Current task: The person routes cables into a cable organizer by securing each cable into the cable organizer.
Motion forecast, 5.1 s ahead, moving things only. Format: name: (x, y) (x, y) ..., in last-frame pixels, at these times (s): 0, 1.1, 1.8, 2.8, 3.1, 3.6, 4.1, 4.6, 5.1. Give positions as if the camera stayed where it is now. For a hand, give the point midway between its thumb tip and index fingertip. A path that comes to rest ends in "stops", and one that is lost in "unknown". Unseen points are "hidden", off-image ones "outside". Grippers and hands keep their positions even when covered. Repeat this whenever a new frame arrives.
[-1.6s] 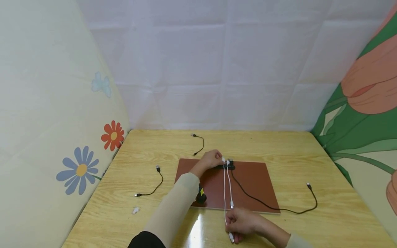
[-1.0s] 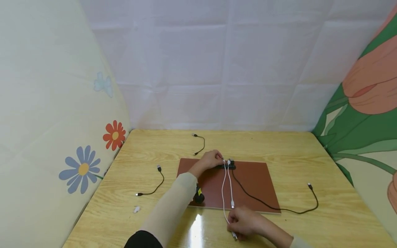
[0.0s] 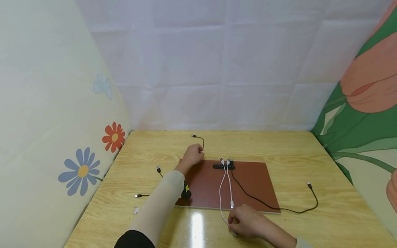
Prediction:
short black USB cable: (203, 143) (204, 142) (204, 143) (203, 138) (201, 136) (201, 133) (204, 134) (209, 138) (216, 142)
left hand: (205, 153) (200, 154) (199, 157) (200, 146) (199, 141) (199, 139) (202, 139) (207, 144) (213, 148)
right hand: (231, 231) (248, 180) (247, 177) stops

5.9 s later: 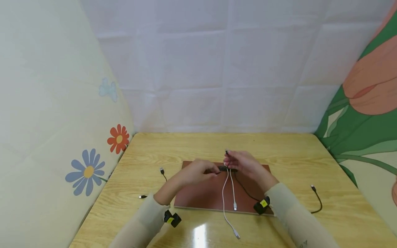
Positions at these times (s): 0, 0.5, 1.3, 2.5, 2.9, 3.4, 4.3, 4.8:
short black USB cable: (223, 168) (220, 176) (222, 176) (221, 177) (221, 177) (221, 177) (221, 181) (221, 183)
left hand: (219, 176) (214, 189) (217, 194) (220, 195) (222, 198) (221, 198) (211, 203) (197, 196)
right hand: (228, 155) (225, 160) (223, 164) (223, 163) (223, 163) (223, 163) (229, 160) (232, 163)

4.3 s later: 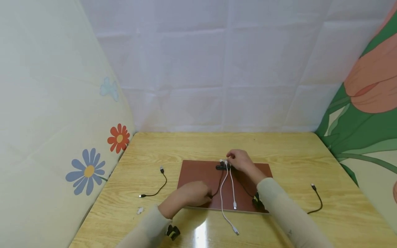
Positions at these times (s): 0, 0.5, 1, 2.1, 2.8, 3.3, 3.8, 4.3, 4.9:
short black USB cable: (161, 188) (161, 188) (161, 188) (163, 188) (159, 184) (160, 174) (170, 171) (184, 174) (206, 171)
left hand: (210, 202) (196, 195) (171, 192) (156, 196) (158, 187) (164, 176) (177, 170) (186, 178) (201, 182)
right hand: (229, 159) (231, 162) (230, 162) (236, 165) (216, 161) (201, 161) (194, 161) (197, 157) (213, 153)

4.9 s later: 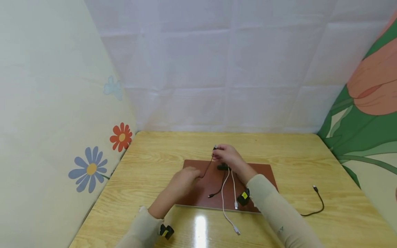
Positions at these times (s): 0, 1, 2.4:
short black USB cable: (208, 167) (217, 178) hidden
left hand: (202, 181) (212, 191) unknown
right hand: (214, 153) (222, 162) unknown

